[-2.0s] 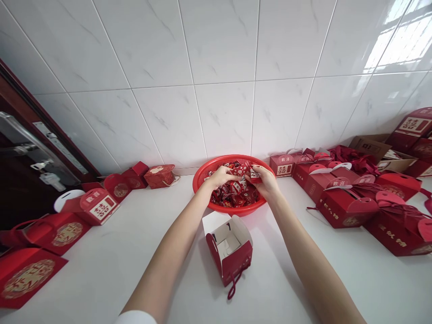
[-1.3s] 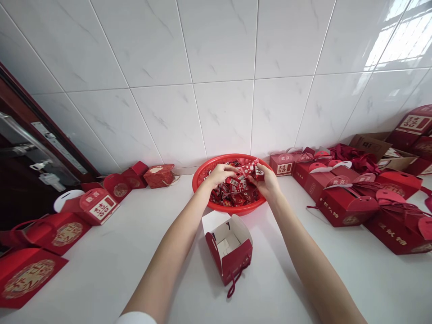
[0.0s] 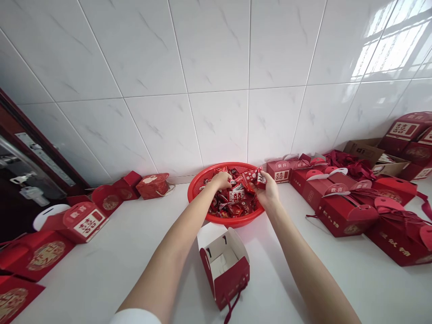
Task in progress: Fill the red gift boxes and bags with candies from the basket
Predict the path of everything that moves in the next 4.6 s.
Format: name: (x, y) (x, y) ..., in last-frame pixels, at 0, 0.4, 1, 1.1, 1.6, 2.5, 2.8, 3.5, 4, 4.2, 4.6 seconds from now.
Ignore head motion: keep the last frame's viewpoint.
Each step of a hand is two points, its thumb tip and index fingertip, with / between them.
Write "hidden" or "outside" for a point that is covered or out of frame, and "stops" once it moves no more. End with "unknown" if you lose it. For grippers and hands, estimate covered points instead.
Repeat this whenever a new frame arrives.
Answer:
handful of candies with polka-dot packet: (256, 180) (256, 180) (256, 179) (256, 179) (252, 176) (240, 190) (215, 213) (188, 224) (190, 224) (185, 228) (203, 229)
left hand: (234, 178)/(233, 176) (224, 181)/(221, 182) (228, 172)/(227, 180) (227, 172)/(228, 181) (228, 190)/(232, 188) (225, 224)/(224, 221) (224, 223)/(225, 208) (198, 209)/(202, 208) (194, 214)/(194, 218) (198, 216)/(201, 217) (216, 232)/(216, 223)
right hand: (258, 171)/(261, 172) (258, 172)/(261, 172) (258, 171)/(260, 172) (258, 171)/(261, 172) (256, 170)/(259, 171) (243, 172)/(246, 172) (227, 185)/(227, 188) (217, 197)/(214, 200) (215, 235)/(212, 240) (214, 232)/(214, 237) (215, 216)/(221, 221)

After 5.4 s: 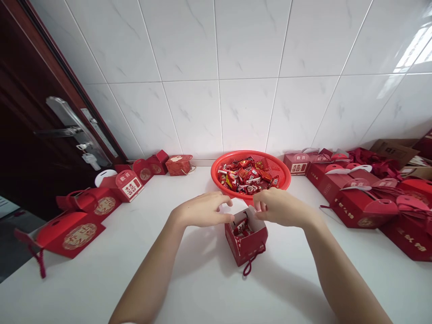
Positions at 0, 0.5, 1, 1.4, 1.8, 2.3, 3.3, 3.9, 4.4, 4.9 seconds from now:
red gift box with cord handles: (246, 237) (248, 242) (249, 245) (245, 246) (243, 243) (236, 242) (245, 237) (280, 225) (334, 217) (361, 225)
left hand: (234, 218)/(232, 210) (236, 237)/(238, 226) (249, 238)/(244, 234) (255, 240)/(243, 243) (235, 230)/(237, 215) (238, 238)/(235, 225) (231, 213)/(238, 197) (300, 182)/(297, 168) (275, 206)/(275, 199) (234, 213)/(234, 214)
right hand: (258, 213)/(262, 214) (266, 212)/(257, 213) (264, 229)/(263, 220) (261, 229)/(257, 227) (255, 225)/(249, 224) (259, 217)/(259, 216) (272, 200)/(274, 205) (276, 191)/(278, 187) (346, 176)/(344, 177) unknown

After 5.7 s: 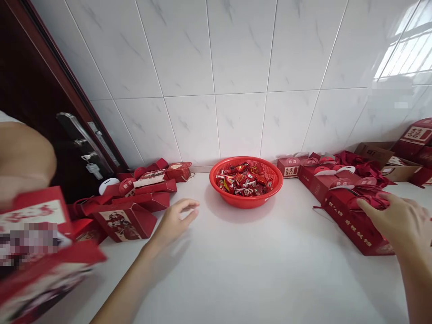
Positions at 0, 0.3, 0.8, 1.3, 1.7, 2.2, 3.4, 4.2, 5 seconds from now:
red gift bag with cartoon couple: (44, 286) (44, 286) (127, 283) (212, 252) (261, 248) (270, 257) (239, 232) (242, 225) (242, 225)
left hand: (199, 209)/(198, 208) (187, 218)/(190, 213) (143, 280)/(150, 249) (205, 276)/(239, 254) (228, 237)/(235, 224) (231, 226)/(238, 212) (246, 201)/(233, 210) (243, 199)/(245, 201) (245, 201)/(245, 201)
right hand: (357, 195)/(369, 196) (333, 189)/(333, 185) (294, 201)/(292, 200) (267, 221)/(263, 217) (262, 229)/(261, 226) (261, 227)/(258, 223) (247, 194)/(248, 200) (252, 172)/(254, 174) (253, 173)/(254, 175)

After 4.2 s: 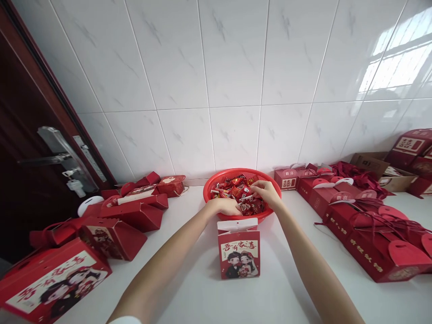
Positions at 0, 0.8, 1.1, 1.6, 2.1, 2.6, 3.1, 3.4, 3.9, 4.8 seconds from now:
handful of red and white wrapped candies: (251, 192) (250, 195) (250, 192) (244, 189) (246, 189) (246, 189) (258, 188) (258, 188) (261, 185) (248, 187)
left hand: (241, 217)/(243, 219) (242, 219)/(242, 219) (240, 213)/(243, 208) (243, 197)/(248, 184) (241, 193)/(241, 180) (239, 188)/(243, 178) (244, 220)/(249, 218) (239, 221)/(242, 223) (253, 206)/(248, 208) (246, 186)/(249, 185)
right hand: (249, 187)/(251, 190) (250, 188)/(251, 191) (252, 186)/(252, 189) (243, 193)/(242, 187) (247, 188)/(251, 189) (244, 199)/(242, 189) (254, 182)/(254, 183) (255, 181)/(255, 182) (256, 177)/(258, 181) (246, 186)/(250, 186)

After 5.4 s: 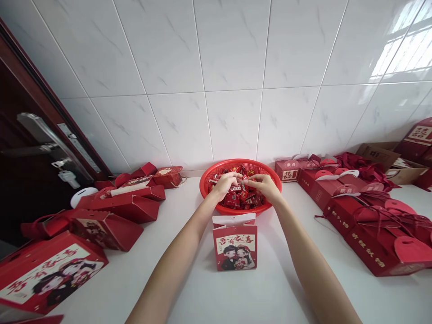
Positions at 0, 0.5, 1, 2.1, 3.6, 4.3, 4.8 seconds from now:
red gift bag with cartoon couple: (236, 245) (236, 245) (236, 245) (236, 245) (237, 231) stops
handful of red and white wrapped candies: (244, 181) (246, 179) (258, 171) (251, 176) (241, 195) (238, 207) (237, 213)
left hand: (236, 184)/(243, 179) (244, 184)/(245, 171) (248, 203)/(252, 201) (246, 173)/(250, 170) (236, 224)/(241, 207) (237, 227)/(242, 202) (237, 225)/(239, 200)
right hand: (242, 180)/(247, 184) (242, 181)/(249, 186) (259, 164)/(261, 173) (252, 170)/(253, 172) (247, 192)/(244, 187) (242, 201)/(238, 199) (233, 207)/(236, 207)

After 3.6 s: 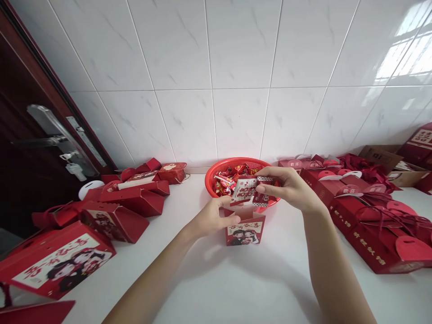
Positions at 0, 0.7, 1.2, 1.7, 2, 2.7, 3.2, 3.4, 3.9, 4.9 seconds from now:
red gift bag with cartoon couple: (244, 226) (245, 227) (244, 227) (244, 226) (245, 227) (252, 235) (249, 233) stops
handful of red and white wrapped candies: (250, 191) (245, 203) (245, 209) hidden hidden hidden hidden hidden hidden hidden
left hand: (243, 218)/(247, 203) (245, 221)/(248, 198) (244, 220)/(245, 197) (244, 219)/(243, 197) (243, 219)/(243, 196) (244, 219)/(249, 207) (244, 194)/(248, 192) (244, 193)/(244, 193) (246, 178)/(245, 176) (243, 215)/(245, 203)
right hand: (256, 188)/(252, 184) (250, 197)/(245, 195) (240, 202)/(243, 203) (243, 201)/(246, 204) (248, 194)/(245, 193) (258, 180)/(258, 182) (252, 183)/(253, 184) (253, 181)/(254, 183) (256, 182)/(256, 178) (261, 203)/(259, 197)

